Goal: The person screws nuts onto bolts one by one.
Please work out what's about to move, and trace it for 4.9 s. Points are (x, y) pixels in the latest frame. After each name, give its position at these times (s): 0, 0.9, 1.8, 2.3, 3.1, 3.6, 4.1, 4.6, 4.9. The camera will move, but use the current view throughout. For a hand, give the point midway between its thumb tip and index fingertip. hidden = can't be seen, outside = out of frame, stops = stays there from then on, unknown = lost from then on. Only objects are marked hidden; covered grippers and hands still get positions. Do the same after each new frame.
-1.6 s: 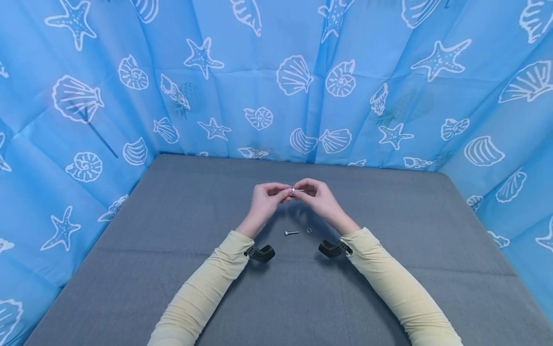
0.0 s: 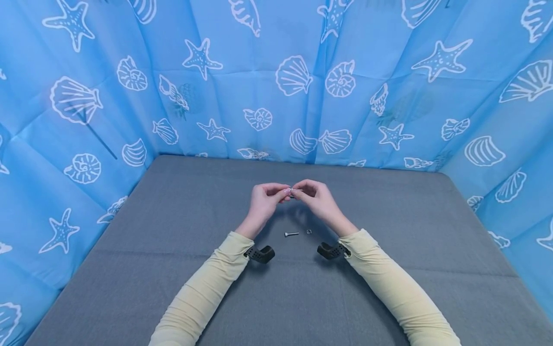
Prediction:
right hand: (297, 190) (298, 190) (298, 191) (297, 192) (297, 191) (296, 191) (299, 192) (302, 195) (301, 201)

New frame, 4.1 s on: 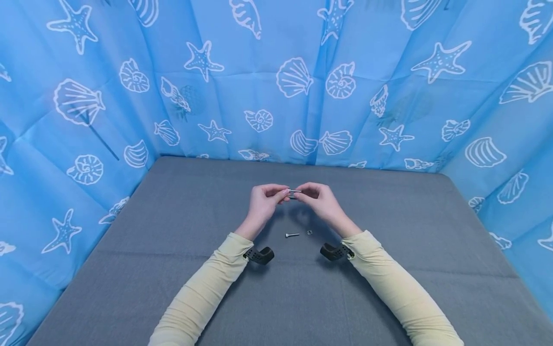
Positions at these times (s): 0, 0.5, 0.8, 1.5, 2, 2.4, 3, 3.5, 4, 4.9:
small silver bolt: (295, 190) (294, 193) (292, 198) (291, 203) stops
small silver nut: (290, 190) (290, 193) (289, 198) (287, 202) stops
longer silver bolt: (292, 235) (292, 235) (292, 235) (292, 235) (292, 235) (292, 235) (292, 235) (293, 234) (292, 234) (295, 211)
larger silver hex nut: (309, 233) (309, 233) (309, 233) (309, 233) (309, 233) (309, 233) (309, 233) (310, 231) (309, 231) (308, 206)
left hand: (294, 189) (294, 191) (294, 197) (291, 201) (290, 201) (287, 210) (289, 227) (294, 233) (295, 235) (296, 213)
right hand: (300, 193) (302, 195) (301, 201) (299, 203) (301, 202) (312, 210) (321, 227) (316, 231) (315, 232) (313, 207)

